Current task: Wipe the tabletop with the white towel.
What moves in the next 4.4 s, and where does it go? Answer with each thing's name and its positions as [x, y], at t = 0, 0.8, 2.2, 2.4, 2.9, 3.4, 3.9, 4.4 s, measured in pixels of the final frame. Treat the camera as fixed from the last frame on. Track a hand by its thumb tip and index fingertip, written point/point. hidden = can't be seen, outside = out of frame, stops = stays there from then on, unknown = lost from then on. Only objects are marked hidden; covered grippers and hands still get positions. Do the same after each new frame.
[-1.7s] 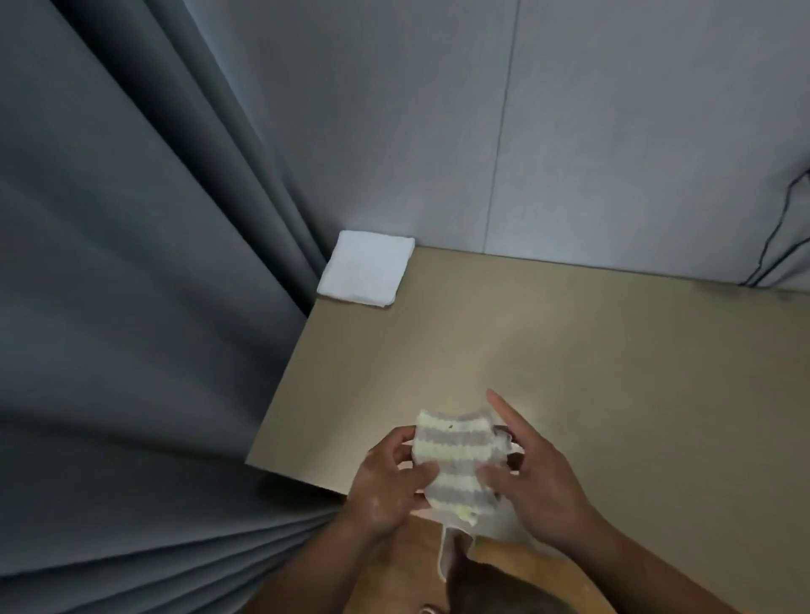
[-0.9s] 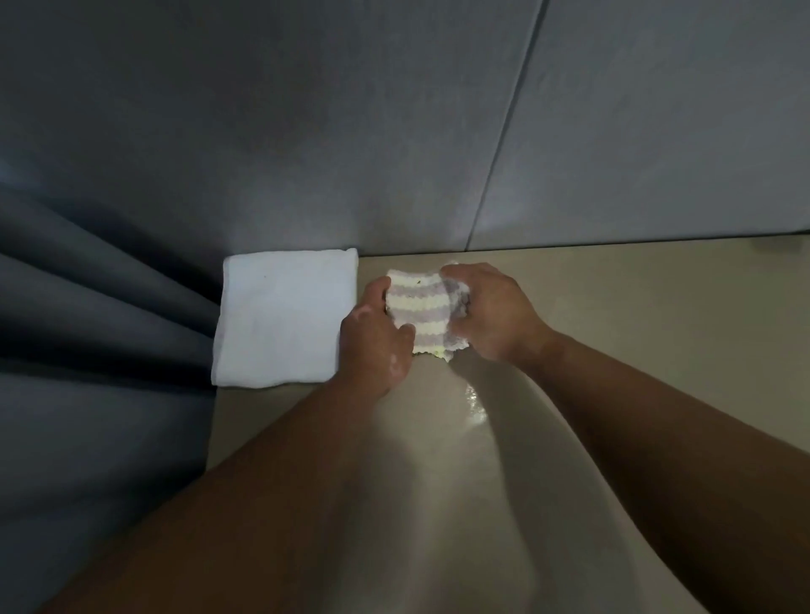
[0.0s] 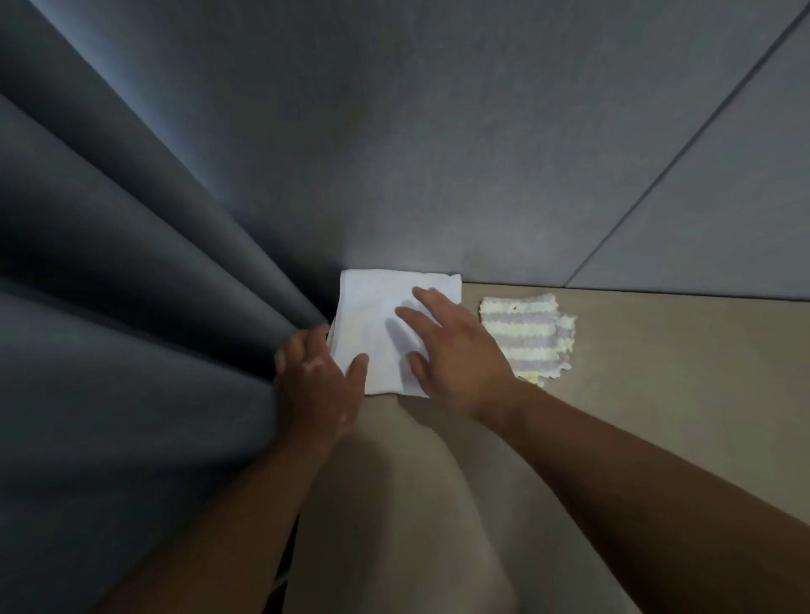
white folded towel: [395, 332] [404, 414] [398, 397] [394, 461] [402, 542] [369, 415] outside outside
left hand: [362, 359]/[325, 334] [325, 456]/[310, 418] [297, 501]/[310, 468] [290, 534]/[302, 493] [283, 570]/[286, 541] [266, 581]/[274, 536] [302, 569]/[281, 516] [461, 571]/[456, 511]
right hand: [408, 351]/[400, 308] [345, 424]/[373, 361] [342, 420]/[359, 358] [336, 502]/[348, 426] [339, 596]/[341, 504] [302, 451]/[327, 382] outside/[299, 578] outside/[486, 578]

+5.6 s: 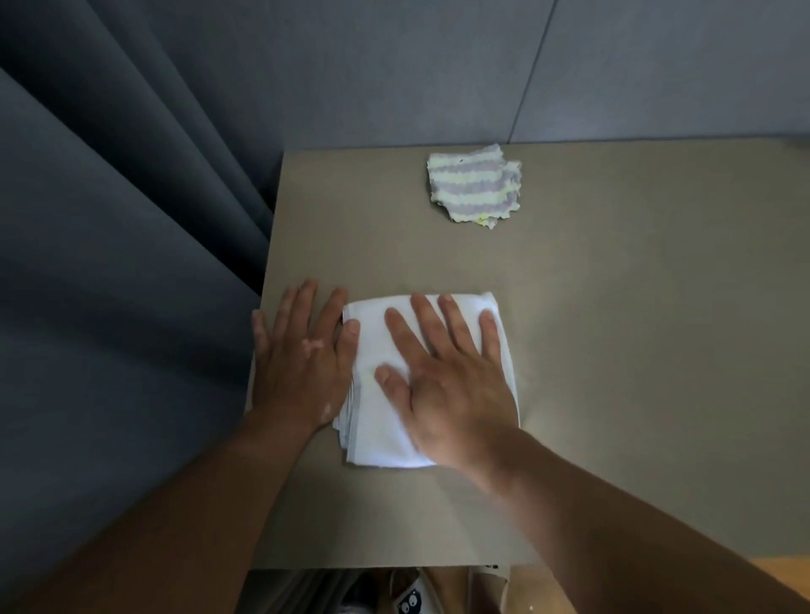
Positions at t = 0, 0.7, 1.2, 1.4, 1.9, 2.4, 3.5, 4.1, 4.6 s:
white folded towel: [428, 380] [432, 329] [517, 334] [519, 290] [517, 479] [559, 358] [613, 473] [580, 335] [587, 208]
left hand: [347, 319]/[337, 289] [338, 255]/[329, 227] [414, 303]/[399, 262] [417, 305]/[400, 261] [417, 306]/[399, 262] [417, 306]/[397, 262] [463, 331]/[440, 283] [482, 277]/[451, 230] [499, 270]/[463, 233]
right hand: [386, 364]/[395, 309] [387, 329]/[401, 270] [494, 310]/[507, 267] [494, 266]/[513, 228] [460, 491]/[502, 407] [522, 347]/[558, 294] [551, 474]/[607, 419] [540, 316]/[571, 270] [553, 192]/[568, 160]

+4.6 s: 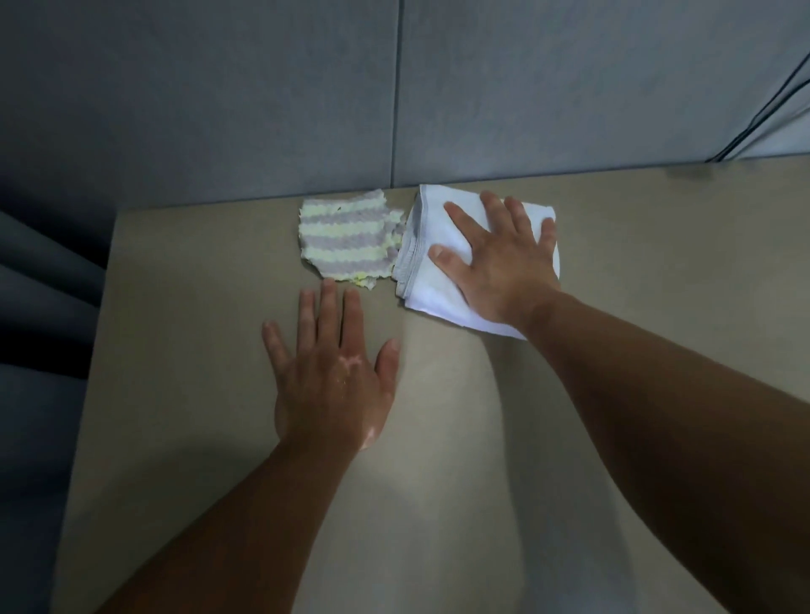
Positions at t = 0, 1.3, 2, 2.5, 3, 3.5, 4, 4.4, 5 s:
white folded towel: [478, 260] [598, 467] [579, 550] [777, 501] [606, 563] [599, 382] [583, 244] [505, 238] [658, 215]
left hand: [385, 343]/[345, 299] [450, 369]/[410, 317] [455, 369]/[411, 313] [453, 372]/[412, 317] [478, 371]/[453, 328] [486, 322]/[450, 276] [474, 311]/[425, 274] [462, 318]/[420, 280] [473, 311]/[423, 280]
right hand: [438, 247]/[455, 206] [585, 460]/[582, 406] [523, 554]/[567, 483] [739, 473]/[782, 448] [562, 549]/[585, 488] [562, 370]/[570, 327] [549, 233]/[555, 202] [472, 233]/[463, 198] [626, 196]/[628, 174]

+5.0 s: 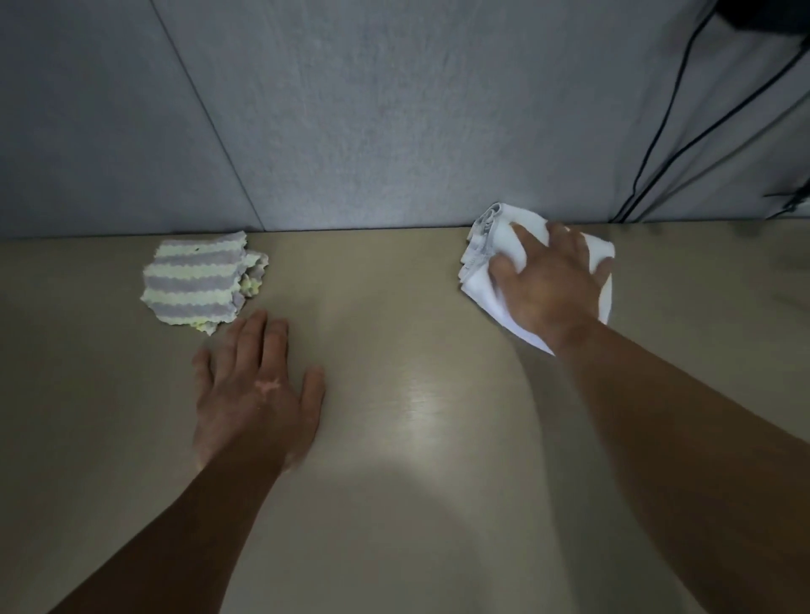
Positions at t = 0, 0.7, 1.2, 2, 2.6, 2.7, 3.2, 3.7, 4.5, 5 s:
white folded towel: [539, 275] [524, 353] [624, 276] [583, 304] [516, 599] [532, 578] [632, 352] outside [700, 467] outside
left hand: [310, 367]/[274, 328] [395, 321]/[373, 284] [404, 312]/[378, 267] [403, 311]/[380, 268] [416, 374]/[390, 322] [424, 391]/[393, 337] [433, 392]/[392, 337] [447, 406]/[405, 342] [527, 439]/[497, 370] [576, 448]/[567, 387]
right hand: [501, 254]/[516, 230] [488, 343]/[499, 302] [592, 244]/[617, 228] [553, 281]/[572, 256] [460, 603]/[477, 526] [492, 579]/[501, 505] [602, 324]/[623, 299] outside/[522, 551] [666, 437]/[689, 408] [643, 612]/[665, 558]

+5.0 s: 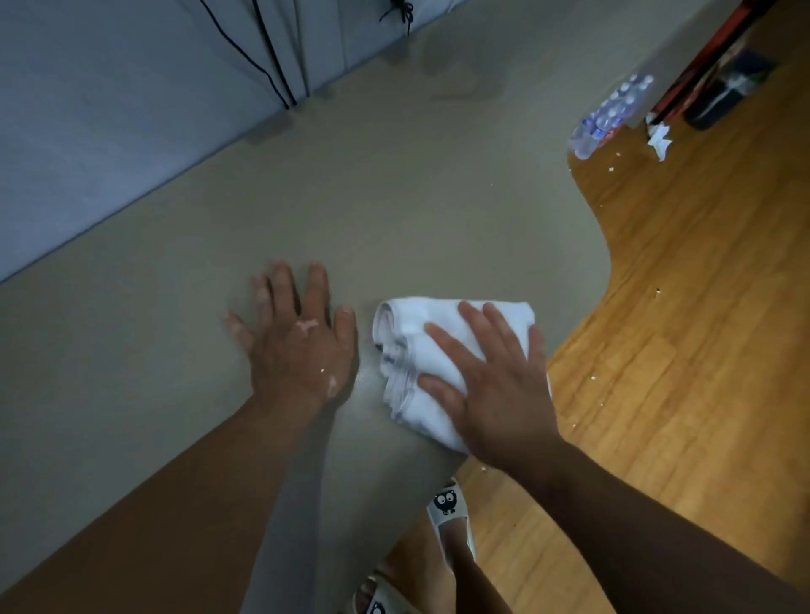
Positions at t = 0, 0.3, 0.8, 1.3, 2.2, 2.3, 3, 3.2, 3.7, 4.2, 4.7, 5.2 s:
white folded towel: [458, 371] [503, 267] [452, 360] [547, 267] [432, 302] [432, 278] [396, 185] [346, 271] [309, 150] [323, 148] [411, 92] [451, 169]
left hand: [338, 304]/[312, 264] [360, 285]/[324, 251] [360, 283]/[324, 249] [362, 285]/[323, 250] [300, 272]/[277, 254] [255, 257]/[222, 241] [217, 234]/[167, 217] stops
right hand: [427, 373]/[434, 329] [472, 256]/[485, 226] [416, 358]/[432, 315] [517, 248]/[540, 221] [393, 304]/[404, 264] [396, 278]/[403, 239] [359, 185]/[370, 158] [312, 288]/[303, 252] [267, 138]/[274, 115] [283, 142]/[286, 122] [371, 76]/[389, 65] [422, 172]/[432, 148]

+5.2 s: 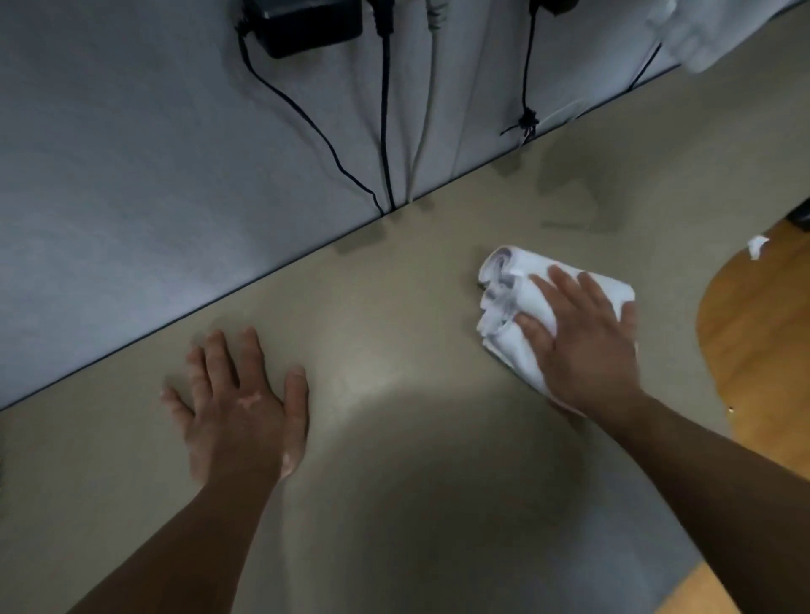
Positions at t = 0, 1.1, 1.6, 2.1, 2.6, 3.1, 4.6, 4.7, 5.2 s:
white folded towel: [557, 323] [610, 357] [630, 386] [667, 381] outside outside outside outside outside
left hand: [289, 367]/[240, 335] [475, 377]/[457, 330] [481, 375]/[460, 325] [483, 375]/[459, 323] [493, 415]/[468, 361] outside [797, 480]/[647, 371] outside outside
right hand: [524, 322]/[536, 287] [576, 338]/[596, 311] [595, 374]/[615, 341] [660, 364]/[673, 330] [563, 605]/[578, 548] outside outside outside outside

